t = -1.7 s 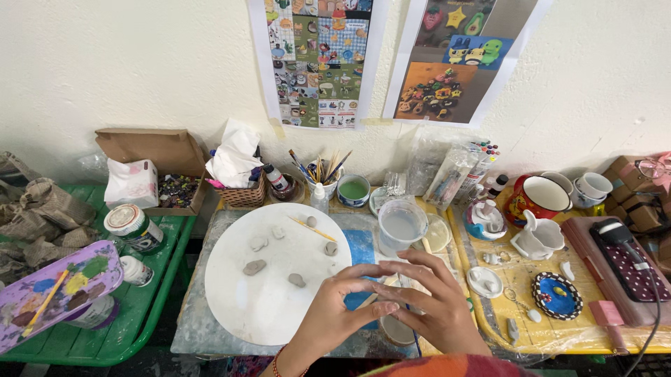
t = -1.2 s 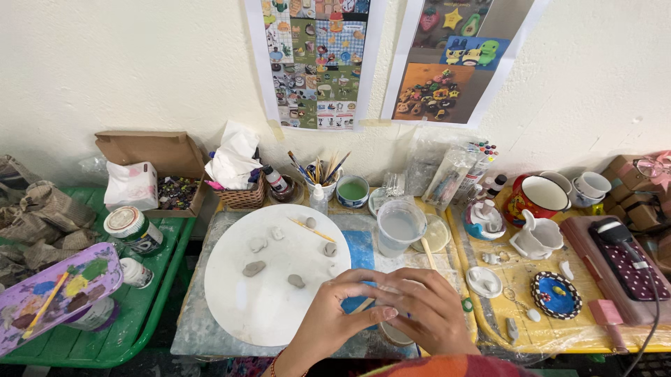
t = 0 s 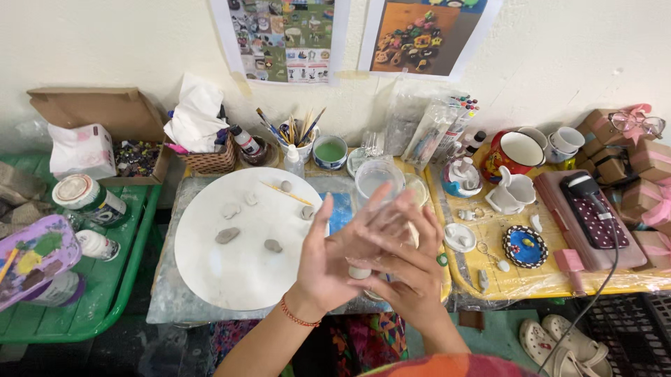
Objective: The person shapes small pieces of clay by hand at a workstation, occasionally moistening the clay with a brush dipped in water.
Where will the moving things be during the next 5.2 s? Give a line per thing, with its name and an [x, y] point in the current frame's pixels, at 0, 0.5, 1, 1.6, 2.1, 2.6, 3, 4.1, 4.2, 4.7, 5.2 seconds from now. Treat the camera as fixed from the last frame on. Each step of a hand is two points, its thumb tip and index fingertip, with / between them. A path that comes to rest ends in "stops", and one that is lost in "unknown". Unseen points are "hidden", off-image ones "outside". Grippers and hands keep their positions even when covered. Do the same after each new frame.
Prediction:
small gray clay piece: [360, 270] [358, 268] [352, 276] hidden hidden hidden [349, 280] [389, 276] [390, 276] [390, 277] [382, 280]
left hand: [323, 195]/[390, 184] [332, 204]/[397, 189] [335, 215]/[376, 191] [321, 222]/[353, 191] [319, 221]/[354, 190] [320, 217]/[362, 189] [328, 201]/[381, 175] [380, 276]/[392, 270] [381, 277]/[393, 272] [378, 276]/[388, 272] [386, 288]/[390, 278]
right hand: [353, 283]/[359, 258] [355, 281]/[355, 257] [355, 292]/[351, 231] [314, 282]/[295, 203] [307, 277]/[287, 203] [344, 231]/[362, 199] [351, 302]/[352, 261] [377, 289]/[384, 259] [375, 288]/[382, 260] [369, 289]/[380, 260] [377, 287]/[385, 268]

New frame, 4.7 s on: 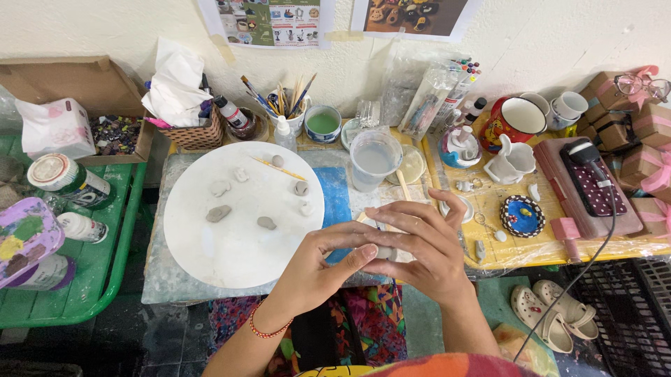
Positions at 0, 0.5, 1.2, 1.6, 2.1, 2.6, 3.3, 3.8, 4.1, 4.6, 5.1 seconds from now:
small gray clay piece: [385, 252] [377, 255] [376, 258] [376, 261] [380, 261] [378, 257] [379, 272] [380, 278] [385, 279] [386, 278] [379, 273]
left hand: [372, 251]/[382, 247] [380, 263]/[385, 252] [381, 273]/[384, 259] [382, 278]/[384, 263] [386, 274]/[387, 259] [380, 271]/[382, 257] [381, 282]/[385, 270] [382, 290]/[385, 279] [383, 291]/[385, 279] [386, 293]/[388, 272] [378, 280]/[371, 260]
right hand: [363, 265]/[374, 235] [371, 263]/[379, 243] [371, 264]/[373, 251] [372, 266]/[374, 252] [373, 266]/[378, 249] [376, 268]/[386, 246] [397, 286]/[395, 270] [398, 291]/[396, 274] [406, 288]/[399, 273] [410, 281]/[404, 269] [386, 287]/[391, 261]

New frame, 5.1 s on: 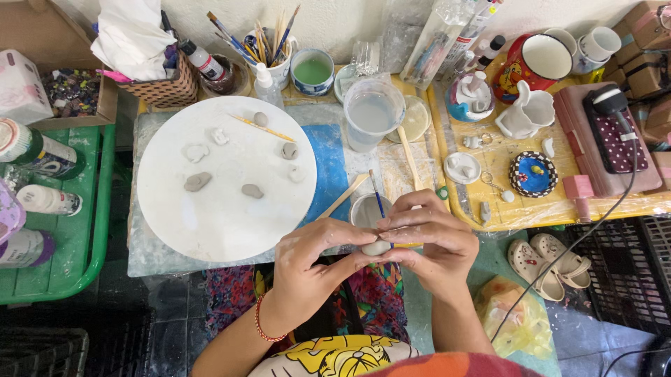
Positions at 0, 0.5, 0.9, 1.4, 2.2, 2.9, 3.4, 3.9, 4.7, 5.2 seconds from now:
small gray clay piece: [375, 247] [375, 248] [376, 246] [376, 250] [384, 274] [380, 250] [380, 254] [384, 258] [379, 237] [380, 237]
left hand: [375, 255]/[368, 234] [374, 260]/[367, 240] [373, 260]/[368, 235] [368, 262]/[369, 242] [371, 274]/[378, 267] [373, 260]/[385, 235] [371, 257]/[379, 246] [374, 261]/[383, 251] [375, 249]/[380, 224] [373, 248]/[352, 189]
right hand: [383, 261]/[389, 233] [387, 256]/[393, 241] [389, 256]/[390, 236] [396, 265]/[395, 239] [410, 290]/[405, 269] [412, 251]/[398, 237] [391, 260]/[390, 239] [394, 258]/[391, 240] [399, 237]/[404, 221] [385, 245]/[394, 225]

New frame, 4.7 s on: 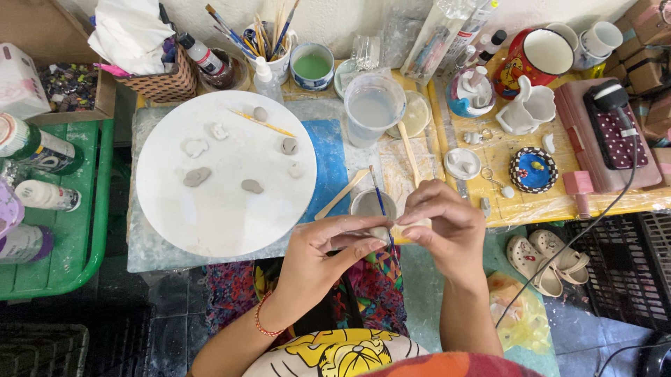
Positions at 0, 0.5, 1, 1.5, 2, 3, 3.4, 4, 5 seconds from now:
small gray clay piece: [380, 234] [380, 233] [382, 236] [384, 237] [389, 254] [388, 257] [386, 257] [386, 257] [381, 246]
left hand: [375, 246]/[381, 220] [373, 245]/[352, 185] [376, 247]/[360, 189] [377, 249]/[375, 205] [377, 261]/[382, 208] [377, 262]/[385, 210] [376, 262]/[380, 205] [374, 263]/[378, 203] [369, 250]/[366, 199]
right hand: [400, 233]/[405, 217] [385, 242]/[394, 221] [391, 239]/[397, 228] [400, 224]/[403, 221] [396, 246]/[397, 238] [408, 221]/[404, 224] [394, 238]/[400, 230] [395, 253]/[396, 241] [385, 243]/[387, 228]

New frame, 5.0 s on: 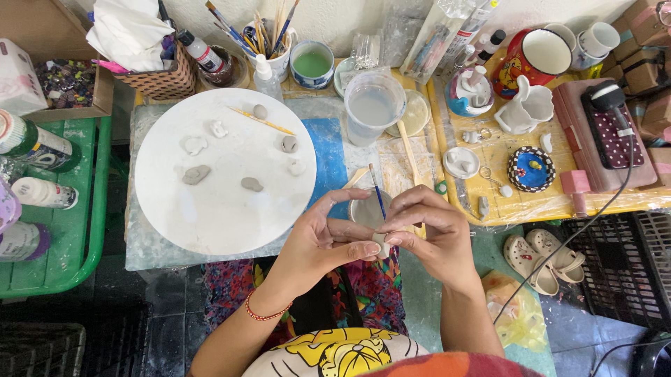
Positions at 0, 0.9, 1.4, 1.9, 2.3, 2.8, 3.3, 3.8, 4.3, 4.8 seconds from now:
small gray clay piece: [382, 245] [381, 240] [379, 238] [369, 225] [385, 246] [380, 265] [384, 273] [382, 227] [371, 213] [360, 218]
left hand: [370, 249]/[367, 198] [372, 251]/[363, 196] [369, 250]/[361, 195] [365, 238]/[352, 189] [372, 251]/[377, 231] [364, 263]/[362, 251] [367, 273]/[363, 261] [377, 244]/[380, 204] [364, 230]/[366, 204] [361, 233]/[356, 210]
right hand: [386, 241]/[388, 226] [401, 210]/[407, 211] [427, 248]/[385, 224] [392, 241]/[388, 216] [407, 251]/[398, 244] [404, 264]/[392, 257] [408, 265]/[391, 262] [408, 228]/[396, 224] [386, 230]/[388, 202] [365, 219]/[370, 209]

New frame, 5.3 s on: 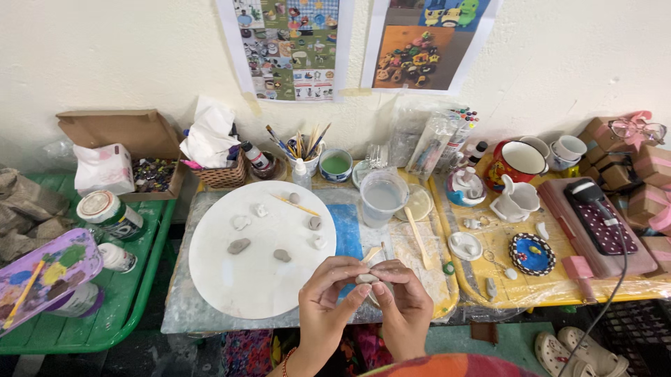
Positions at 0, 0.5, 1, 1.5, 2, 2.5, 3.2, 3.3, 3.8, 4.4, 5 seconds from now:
small gray clay piece: [367, 279] [375, 271] [371, 283] [372, 291] [374, 294] [374, 293] [371, 288] [375, 293] [376, 306] [379, 297] [377, 291]
left hand: [367, 288]/[366, 271] [362, 272]/[373, 268] [365, 292]/[370, 275] [363, 296]/[371, 283] [366, 301]/[375, 283] [367, 297]/[376, 284] [364, 295]/[367, 273] [369, 301]/[362, 267] [369, 304]/[364, 269] [371, 302]/[366, 265] [373, 299]/[346, 249]
right hand: [373, 284]/[377, 278] [385, 282]/[393, 264] [380, 288]/[378, 278] [377, 306]/[379, 291] [381, 309]/[382, 299] [390, 299]/[385, 293] [407, 283]/[387, 262] [395, 282]/[381, 265] [383, 303]/[382, 292] [395, 289]/[379, 273] [387, 286]/[378, 268]

